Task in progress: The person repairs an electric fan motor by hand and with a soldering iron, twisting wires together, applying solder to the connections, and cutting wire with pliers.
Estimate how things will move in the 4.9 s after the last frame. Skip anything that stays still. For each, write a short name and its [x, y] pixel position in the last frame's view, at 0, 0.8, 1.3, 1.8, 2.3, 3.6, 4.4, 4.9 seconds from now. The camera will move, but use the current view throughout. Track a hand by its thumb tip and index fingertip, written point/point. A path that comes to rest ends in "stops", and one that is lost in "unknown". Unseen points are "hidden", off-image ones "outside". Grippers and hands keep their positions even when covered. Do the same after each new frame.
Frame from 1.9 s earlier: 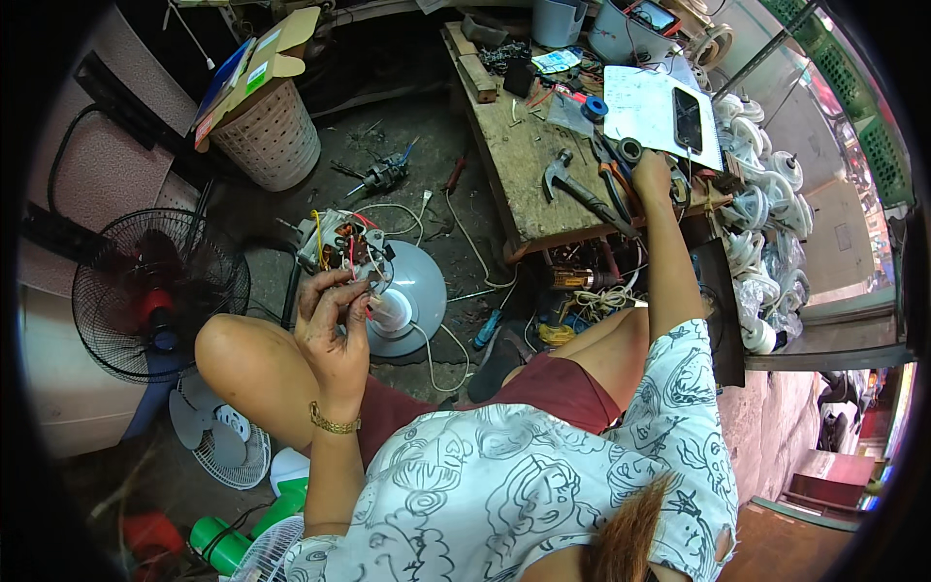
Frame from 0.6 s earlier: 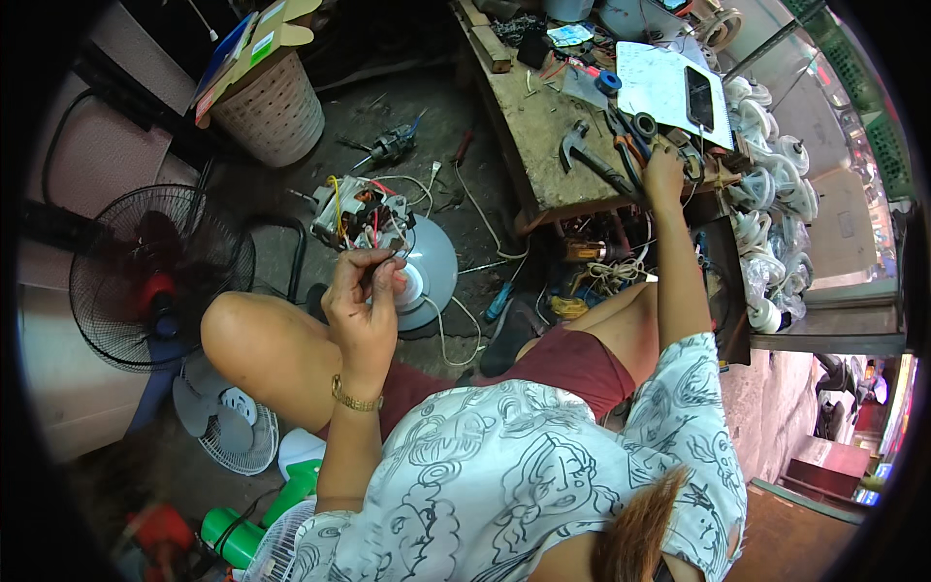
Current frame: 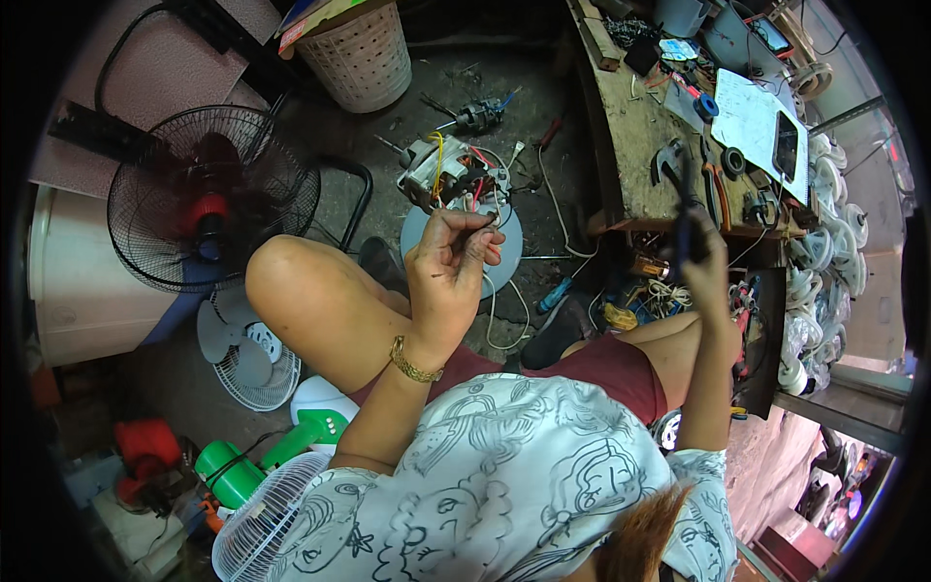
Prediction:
blue-handled scissors: [684, 218] [543, 254] [548, 239] [547, 243] [547, 235] [546, 254] [739, 176] [731, 202]
thin fan motor wires: [492, 224] [484, 217] [488, 210] [485, 208] [483, 203] [476, 197] [472, 230] [472, 230]
left hand: [488, 231]/[483, 223] [496, 228]/[492, 226] [483, 226]/[494, 217] [498, 217]/[502, 217] [495, 224]/[504, 217] [514, 231]/[499, 221] [429, 249]/[401, 198] [449, 265]/[445, 254]
right hand: [660, 255]/[678, 210] [558, 292]/[567, 245] [586, 272]/[579, 225] [582, 278]/[576, 230] [584, 267]/[580, 221] [557, 299]/[574, 246] [737, 204]/[755, 183] [711, 195]/[709, 191]

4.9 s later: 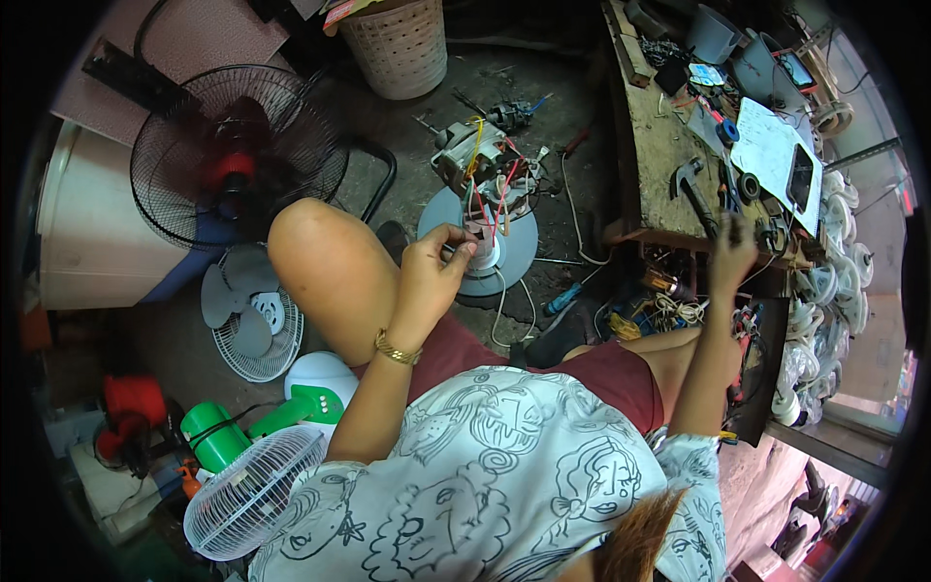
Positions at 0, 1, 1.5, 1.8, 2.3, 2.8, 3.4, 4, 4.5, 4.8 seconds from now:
thin fan motor wires: [489, 215] [489, 215] [489, 215] [489, 215] [526, 186] [534, 187] [530, 191] [527, 201] stops
left hand: [469, 251]/[466, 240] [510, 259]/[503, 257] [529, 239]/[527, 236] [485, 191]/[482, 196] [507, 184]/[507, 183] [511, 190]/[505, 188] [515, 196]/[513, 192] [511, 205]/[510, 191] [504, 216]/[520, 210] [511, 211]/[515, 202]
right hand: [726, 215]/[724, 212] [668, 205]/[662, 196] [745, 212]/[759, 203] [588, 203]/[589, 158] [557, 189]/[538, 150] [547, 190]/[551, 172] [540, 191]/[550, 177] [546, 203]/[539, 179] [532, 211]/[532, 212] [550, 224]/[542, 200]

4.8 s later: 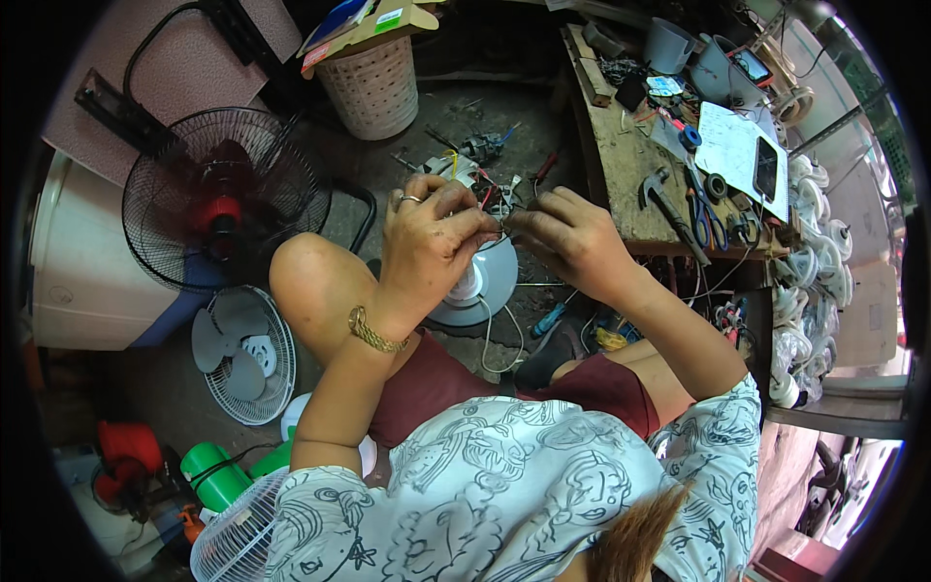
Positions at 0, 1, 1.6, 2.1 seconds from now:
right hand: [525, 244]/[515, 222] [514, 228]/[515, 242] [529, 240]/[527, 225] [515, 226]/[516, 242]

